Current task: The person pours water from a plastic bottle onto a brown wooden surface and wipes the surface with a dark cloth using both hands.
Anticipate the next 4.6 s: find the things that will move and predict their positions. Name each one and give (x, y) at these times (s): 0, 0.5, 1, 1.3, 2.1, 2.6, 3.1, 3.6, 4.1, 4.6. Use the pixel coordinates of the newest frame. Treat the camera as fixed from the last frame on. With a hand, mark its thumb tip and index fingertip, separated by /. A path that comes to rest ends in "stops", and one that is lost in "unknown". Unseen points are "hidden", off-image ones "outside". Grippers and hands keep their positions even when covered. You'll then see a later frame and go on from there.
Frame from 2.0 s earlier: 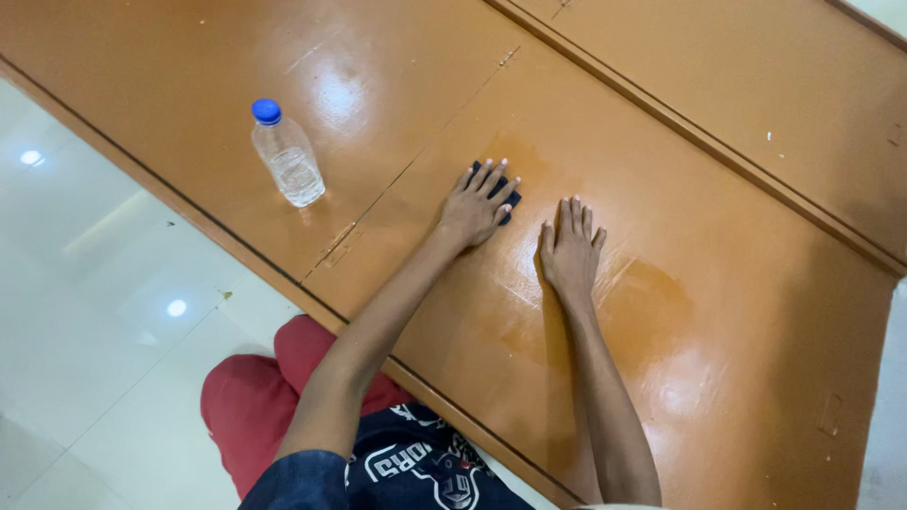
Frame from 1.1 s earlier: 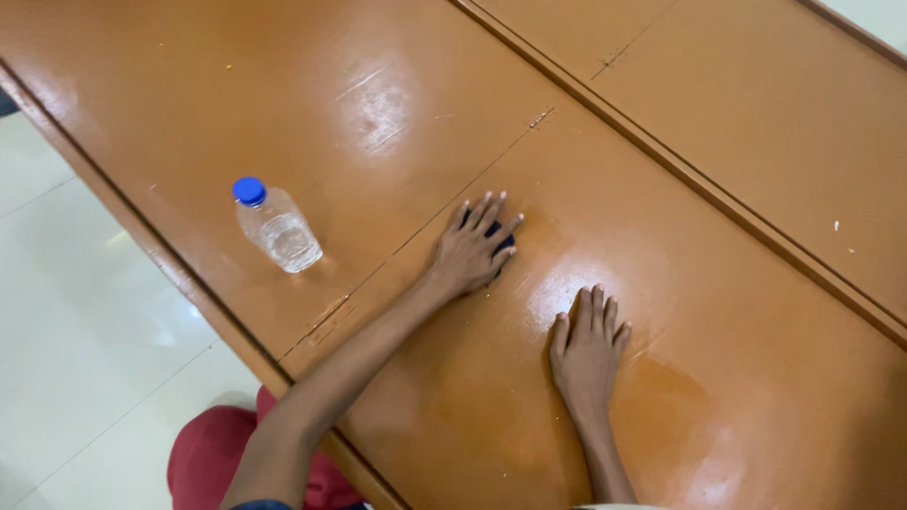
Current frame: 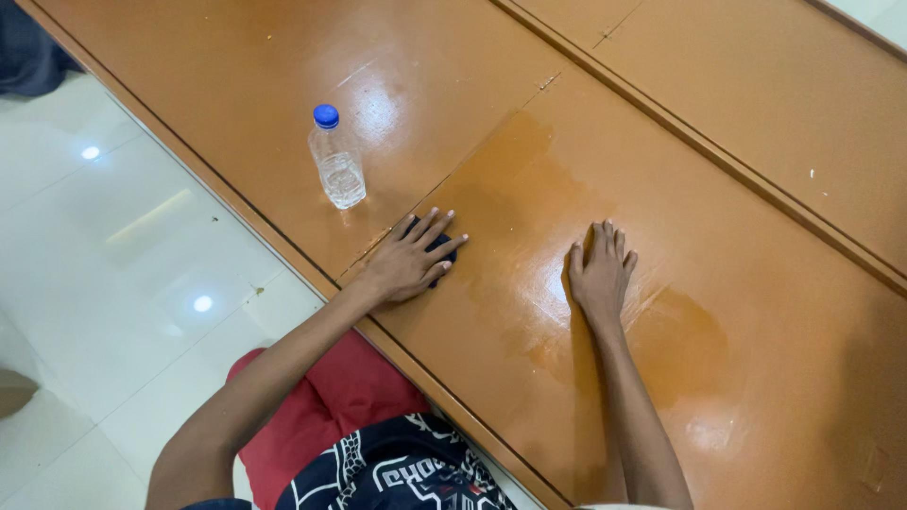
dark navy cloth: (427, 249) (399, 286) (488, 353) (494, 351) (433, 322) (488, 409) (407, 331) (452, 379) (542, 424) (566, 288)
left hand: (449, 267)/(463, 236) (421, 308)/(436, 275) (523, 394)/(536, 352) (518, 385)/(535, 352) (474, 358)/(478, 307) (476, 361)/(486, 312) (341, 300)/(345, 262) (385, 309)/(394, 272) (513, 320)/(522, 289) (496, 292)/(500, 259)
right hand: (577, 244)/(600, 222) (588, 269)/(594, 251) (624, 382)/(631, 354) (601, 392)/(606, 362) (578, 410)/(596, 383) (512, 431)/(513, 389) (387, 358)/(383, 310) (444, 407)/(433, 363) (518, 443)/(523, 393) (556, 279)/(566, 250)

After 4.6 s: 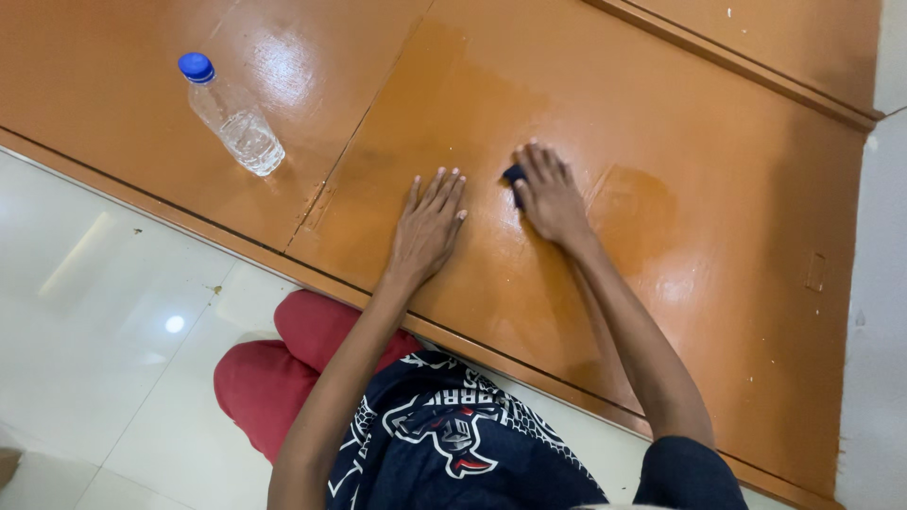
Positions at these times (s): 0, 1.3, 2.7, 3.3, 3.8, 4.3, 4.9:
dark navy cloth: (530, 187) (562, 319) (634, 344) (574, 362) (546, 356) (673, 404) (622, 382)
left hand: (462, 210)/(457, 176) (506, 223)/(511, 191) (513, 224)/(515, 193) (510, 226)/(514, 197) (514, 233)/(515, 193) (520, 236)/(523, 197) (592, 289)/(606, 252)
right hand: (519, 181)/(521, 149) (542, 321)/(546, 279) (658, 347)/(640, 316) (539, 316)/(563, 270) (515, 318)/(536, 271) (647, 361)/(677, 317) (596, 342)/(619, 297)

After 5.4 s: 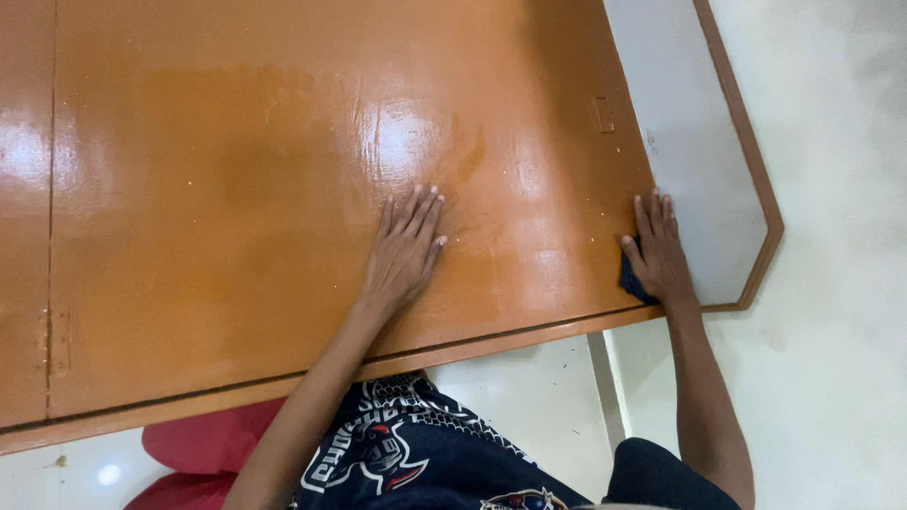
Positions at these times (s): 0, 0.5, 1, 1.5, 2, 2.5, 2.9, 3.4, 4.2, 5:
dark navy cloth: (643, 272) (632, 227) (608, 215) (459, 240) (550, 190) (586, 203) (452, 257) (604, 214) (631, 152) (506, 122)
left hand: (442, 239)/(436, 196) (443, 228)/(433, 188) (421, 198)/(414, 161) (391, 189)/(385, 150) (408, 201)/(390, 157) (407, 199)/(390, 159) (392, 192)/(382, 155) (393, 198)/(381, 161) (394, 197)/(383, 163) (399, 208)/(382, 169)
right hand: (620, 237)/(635, 199) (603, 197)/(607, 158) (570, 187)/(572, 149) (414, 217)/(400, 173) (530, 151)/(532, 117) (570, 160)/(580, 126) (410, 224)/(407, 183) (597, 174)/(623, 146) (599, 144)/(627, 126) (478, 135)/(489, 107)

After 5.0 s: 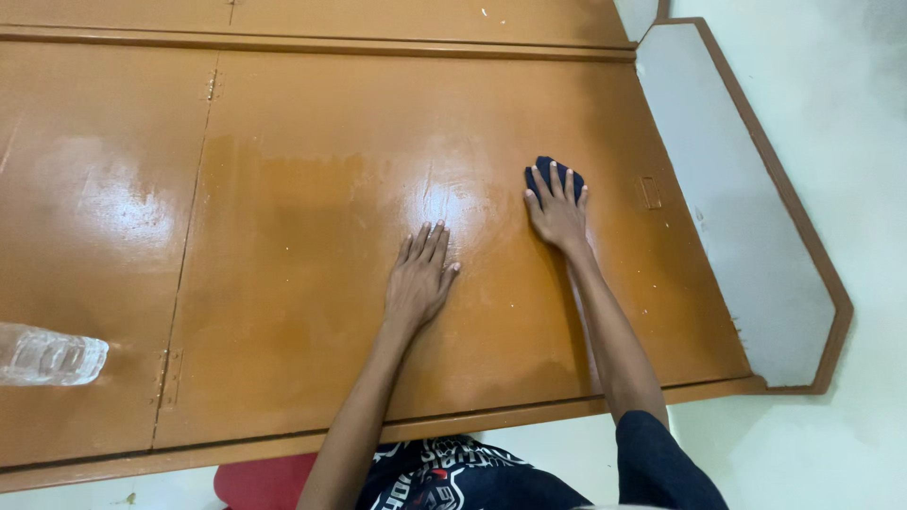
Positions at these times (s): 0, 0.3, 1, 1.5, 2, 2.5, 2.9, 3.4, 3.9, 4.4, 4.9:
dark navy cloth: (554, 184) (565, 221) (596, 223) (578, 269) (569, 275) (579, 248) (563, 260) (552, 230) (530, 299) (525, 214) (515, 233)
left hand: (457, 262)/(443, 227) (457, 262)/(443, 227) (463, 257)/(446, 216) (455, 253)/(434, 212) (444, 253)/(428, 216) (451, 268)/(435, 228) (448, 286)/(433, 245) (453, 287)/(439, 249) (460, 280)/(446, 251) (454, 220)/(440, 193) (458, 219)/(443, 193)
right hand: (528, 196)/(537, 170) (545, 239)/(549, 209) (575, 239)/(582, 210) (559, 290)/(563, 258) (549, 292)/(554, 261) (561, 268)/(564, 236) (543, 282)/(546, 249) (531, 252)/(534, 221) (504, 315)/(513, 281) (505, 237)/(508, 207) (500, 257)/(495, 227)

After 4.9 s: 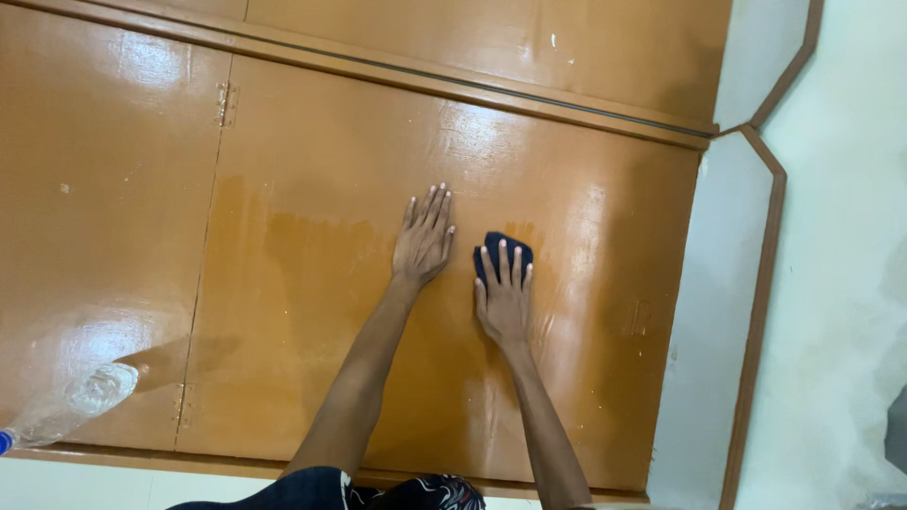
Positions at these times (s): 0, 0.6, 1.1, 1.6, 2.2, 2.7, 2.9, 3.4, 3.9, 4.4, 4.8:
dark navy cloth: (503, 261) (488, 285) (494, 195) (484, 238) (483, 170) (449, 272) (449, 248) (447, 157) (421, 249) (426, 110) (378, 219)
left hand: (452, 227)/(446, 191) (455, 230)/(451, 194) (453, 223)/(449, 189) (456, 225)/(453, 189) (391, 204)/(380, 164) (386, 206)/(374, 167) (387, 208)/(377, 168) (385, 196)/(377, 158) (312, 186)/(310, 178) (245, 185)/(228, 151) (242, 182)/(227, 150)
right hand: (479, 280)/(486, 247) (465, 307)/(472, 272) (469, 215)/(477, 183) (459, 259)/(465, 224) (459, 191)/(464, 160) (425, 294)/(427, 260) (424, 267)/(428, 234) (421, 176)/(427, 142) (395, 268)/(398, 235) (403, 129)/(410, 94) (359, 243)/(357, 209)

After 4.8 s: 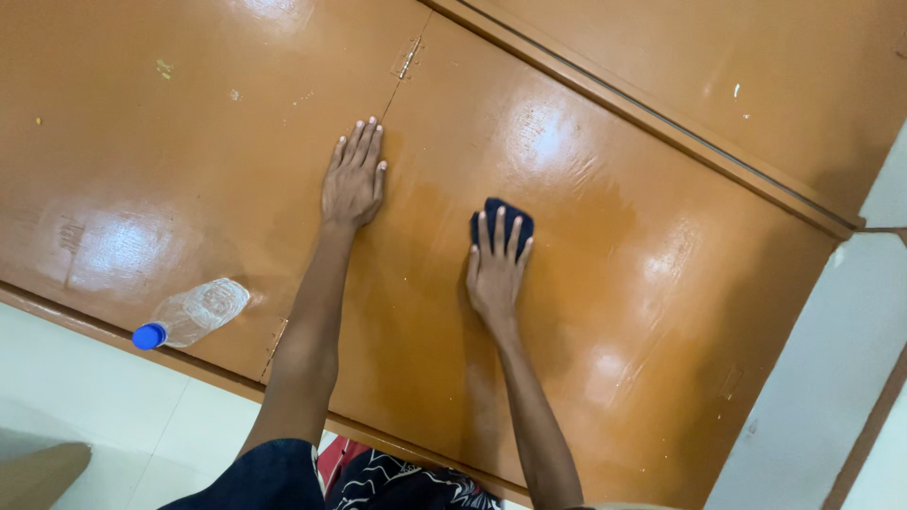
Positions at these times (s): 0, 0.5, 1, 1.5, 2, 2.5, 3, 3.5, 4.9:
dark navy cloth: (502, 229) (507, 184) (494, 153) (432, 223) (422, 120) (461, 202) (468, 82) (450, 200) (504, 93)
left hand: (381, 160)/(375, 124) (384, 164)/(381, 128) (383, 162)/(379, 125) (384, 168)/(380, 131) (386, 167)/(379, 130) (418, 205)/(422, 161) (418, 192)/(416, 146) (421, 196)/(410, 145) (421, 188)/(400, 130)
right hand: (475, 248)/(484, 214) (482, 202)/(490, 167) (467, 172)/(479, 137) (411, 247)/(409, 210) (398, 145)/(401, 104) (435, 220)/(444, 182) (441, 106)/(452, 67) (427, 224)/(432, 184) (470, 98)/(501, 72)

